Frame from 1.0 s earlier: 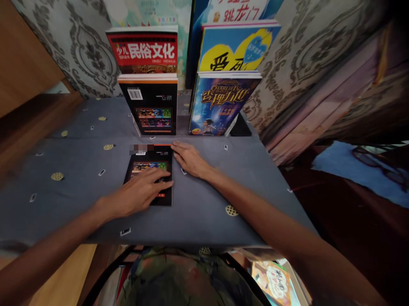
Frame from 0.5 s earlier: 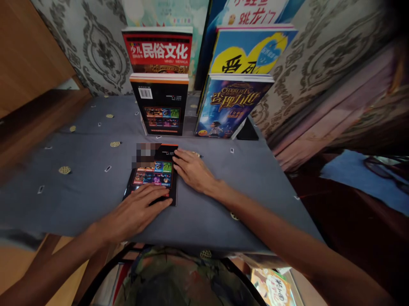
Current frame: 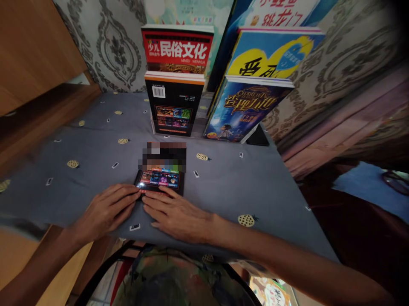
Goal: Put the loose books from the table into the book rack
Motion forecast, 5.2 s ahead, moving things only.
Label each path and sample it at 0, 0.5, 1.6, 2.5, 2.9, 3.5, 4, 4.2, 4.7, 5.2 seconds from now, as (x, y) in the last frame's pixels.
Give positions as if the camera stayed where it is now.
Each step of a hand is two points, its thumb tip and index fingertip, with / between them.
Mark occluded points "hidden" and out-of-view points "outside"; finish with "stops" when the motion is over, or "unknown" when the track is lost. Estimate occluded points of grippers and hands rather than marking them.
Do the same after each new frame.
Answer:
black paperback book with orange trim: (161, 174) (162, 178) (153, 159) stops
left hand: (131, 202)/(144, 195) (137, 199)/(143, 195) (177, 161)/(170, 160) (174, 159)/(168, 163) (178, 161)/(169, 163) (163, 165)/(157, 162) (156, 187)/(161, 172) (157, 187)/(160, 175) (154, 184)/(157, 181) unknown
right hand: (151, 223)/(143, 209) (182, 193)/(175, 185) (196, 147)/(188, 140) (199, 145)/(193, 139) (191, 151)/(185, 148) (179, 152)/(175, 145) (174, 151)/(171, 143) (173, 151)/(170, 144) (174, 166)/(166, 164) (173, 179)/(163, 178)

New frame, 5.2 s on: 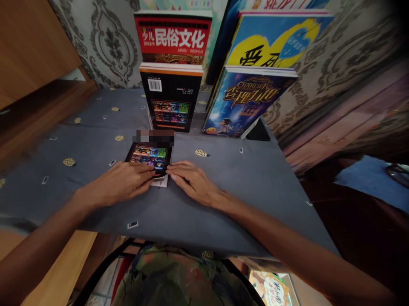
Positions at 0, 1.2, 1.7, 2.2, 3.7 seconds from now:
right hand: (171, 176)/(161, 175) (169, 189)/(161, 185) (166, 188)/(160, 183) (160, 155)/(159, 146) (161, 178)/(167, 156)

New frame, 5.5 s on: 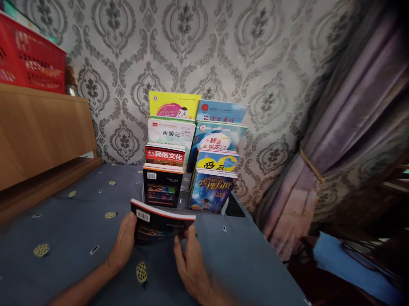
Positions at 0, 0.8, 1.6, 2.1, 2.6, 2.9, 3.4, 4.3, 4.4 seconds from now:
black paperback book with orange trim: (160, 224) (152, 227) (163, 179) (161, 179) (164, 180) (162, 181) (164, 182) (164, 184) (164, 185)
left hand: (134, 207)/(145, 209) (143, 220)/(142, 193) (145, 173)/(147, 179) (143, 174)/(144, 181) (146, 177)/(145, 184) (146, 176)/(145, 183) (147, 177)/(146, 184) (153, 180)/(155, 161) (152, 180)/(156, 161)
right hand: (178, 239)/(181, 217) (175, 239)/(169, 225) (179, 188)/(178, 189) (177, 187)/(177, 189) (178, 187)/(177, 188) (177, 187)/(178, 190) (179, 190)/(179, 191) stops

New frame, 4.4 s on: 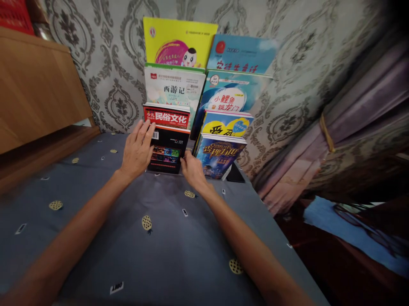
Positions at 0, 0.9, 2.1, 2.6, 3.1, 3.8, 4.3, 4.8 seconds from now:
left hand: (154, 145)/(157, 124) (142, 147)/(155, 130) (151, 147)/(149, 136) (147, 147)/(150, 138) (146, 148)/(150, 145) (147, 148)/(150, 143) stops
right hand: (182, 159)/(180, 158) (184, 150)/(183, 129) (183, 154)/(181, 153) (183, 161)/(181, 161) (182, 164)/(181, 166) (182, 164)/(181, 164) (182, 157)/(184, 142) (181, 163)/(180, 156)

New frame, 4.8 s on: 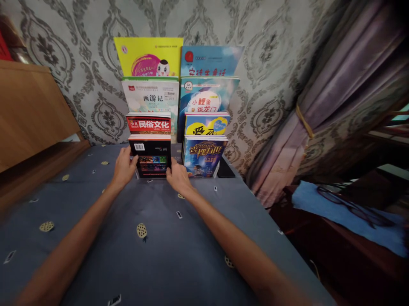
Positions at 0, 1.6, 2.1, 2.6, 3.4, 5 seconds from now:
right hand: (170, 167)/(169, 161) (213, 165)/(222, 149) (214, 162)/(221, 149) (215, 164)/(223, 149) (169, 165)/(174, 147) (164, 147)/(170, 131)

